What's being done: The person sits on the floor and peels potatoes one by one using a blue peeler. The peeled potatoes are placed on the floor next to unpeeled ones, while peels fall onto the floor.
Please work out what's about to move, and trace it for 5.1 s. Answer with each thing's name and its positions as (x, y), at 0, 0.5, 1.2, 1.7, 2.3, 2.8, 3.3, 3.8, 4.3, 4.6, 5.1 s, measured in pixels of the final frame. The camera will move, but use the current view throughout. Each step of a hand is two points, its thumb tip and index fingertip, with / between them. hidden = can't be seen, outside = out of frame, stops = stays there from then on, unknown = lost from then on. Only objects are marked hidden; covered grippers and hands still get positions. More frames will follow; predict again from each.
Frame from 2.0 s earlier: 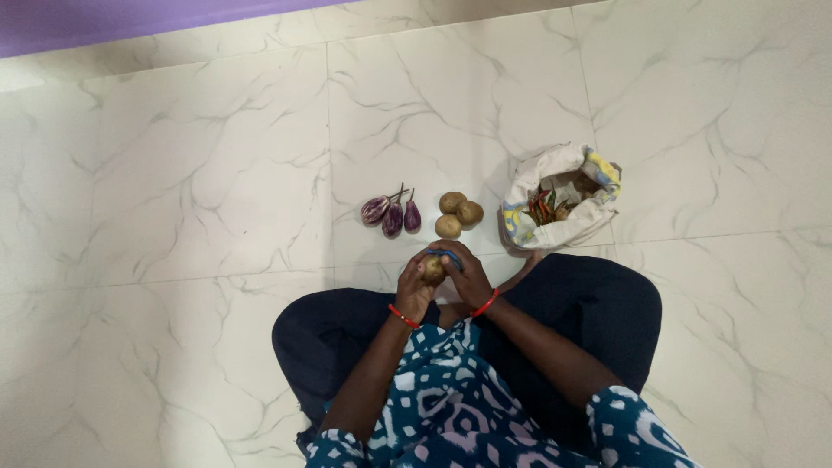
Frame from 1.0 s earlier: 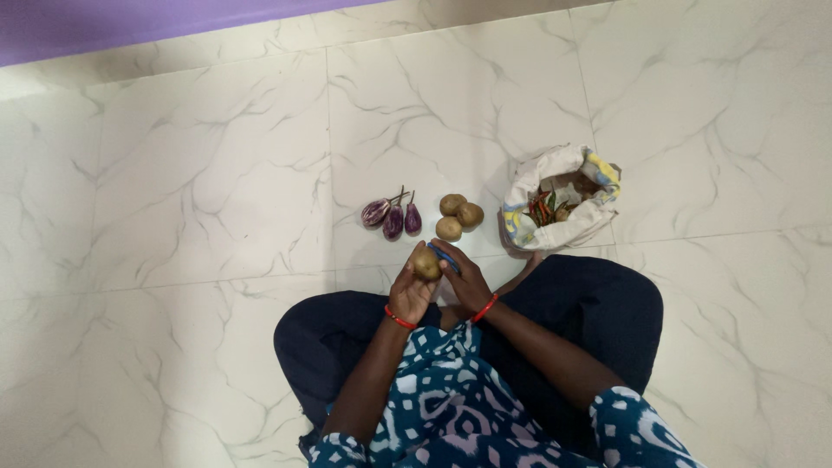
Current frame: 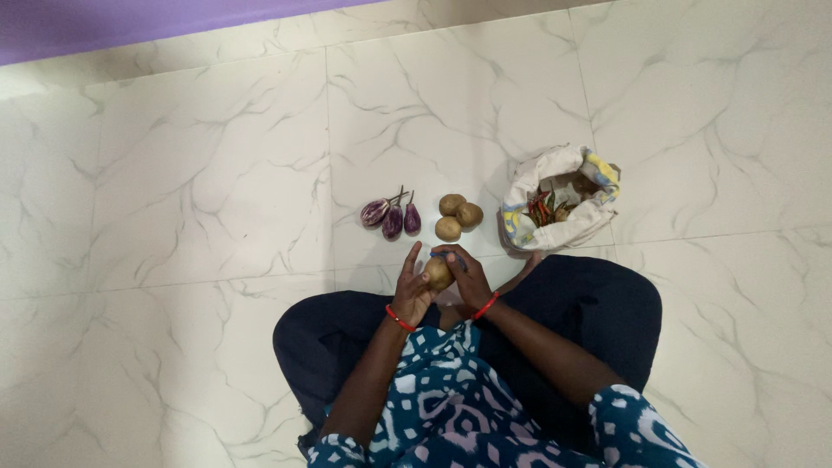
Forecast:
folded blue checked cloth: (451, 257) (432, 272) (450, 252) (444, 271) (428, 279) (443, 265) (425, 280) (509, 234) (539, 231) (534, 236) (524, 242)
oval brown potato: (437, 273) (413, 260) (432, 264) (427, 256) (426, 258) (425, 259) (425, 253) (441, 255) (448, 205) (451, 208) (454, 213)
left hand: (428, 276)/(419, 245) (404, 258)/(405, 250) (413, 270)/(421, 262) (413, 267)/(416, 252) (413, 271)/(429, 258) (403, 269)/(423, 255) (416, 271)/(416, 252) (432, 271)/(426, 249) (445, 206)/(432, 210) (443, 209)/(430, 201) (451, 219)/(432, 197)
right hand: (450, 254)/(436, 251) (432, 280)/(426, 254) (446, 258)/(438, 240) (437, 277)/(438, 245) (429, 293)/(420, 270) (435, 278)/(439, 244) (425, 298)/(421, 267) (541, 235)/(519, 212) (575, 228)/(548, 206) (567, 231)/(539, 211) (558, 234)/(529, 217)

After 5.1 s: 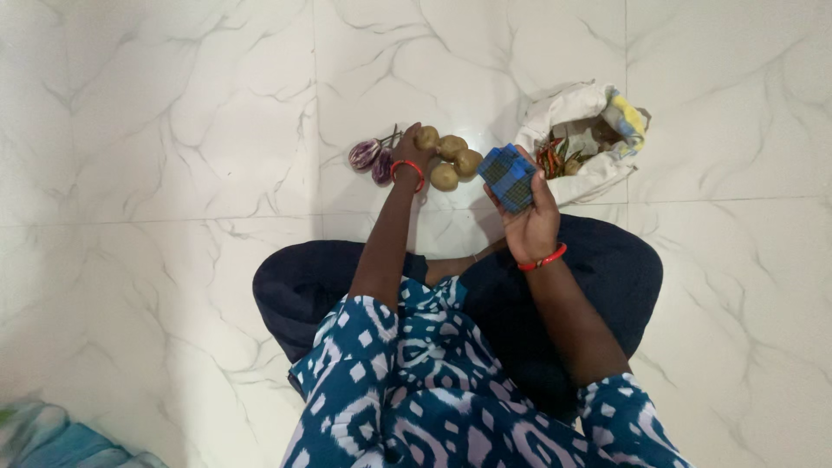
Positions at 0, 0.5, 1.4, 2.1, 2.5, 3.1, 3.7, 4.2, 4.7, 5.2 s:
folded blue checked cloth: (507, 178) (504, 171) (495, 241) (499, 260) (579, 308) (585, 276) (636, 384) (585, 224) (579, 116) (561, 107)
left hand: (439, 149)/(420, 123) (408, 149)/(402, 133) (424, 193)/(415, 164) (437, 216)/(436, 193) (435, 232)/(439, 212) (426, 301)/(432, 281) (405, 287)/(410, 272) (439, 290)/(449, 277) (461, 224)/(453, 225) (462, 243)/(459, 229)
right hand: (545, 171)/(517, 149) (535, 165)/(512, 146) (491, 238)/(491, 217) (483, 269)/(494, 230) (575, 315)/(552, 297) (587, 269)/(571, 246) (652, 391)/(603, 367) (587, 237)/(577, 213) (579, 115)/(586, 90) (559, 113)/(565, 91)

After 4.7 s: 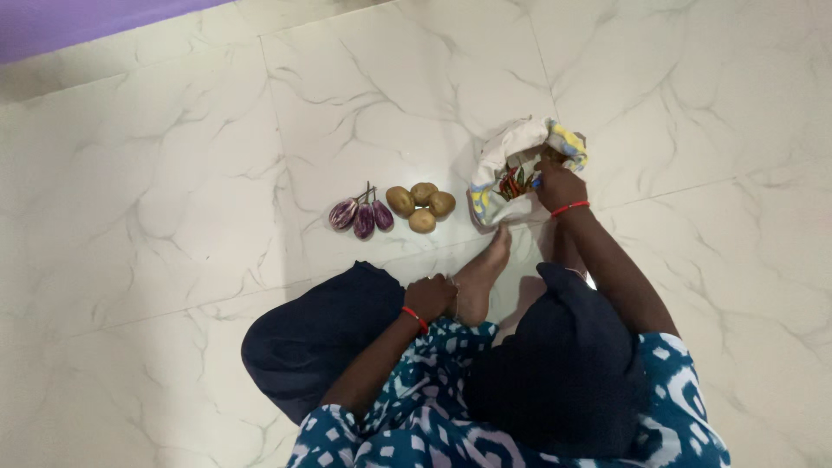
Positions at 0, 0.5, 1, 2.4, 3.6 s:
folded blue checked cloth: (537, 183) (520, 178) (515, 189) (432, 220) (398, 219)
left hand: (455, 295)/(447, 296) (459, 313)/(453, 300) (468, 311)/(466, 302) unknown
right hand: (538, 183)/(538, 162) (520, 183)/(521, 165) (519, 195)/(524, 174) (433, 217)/(422, 197) (387, 235)/(389, 203)

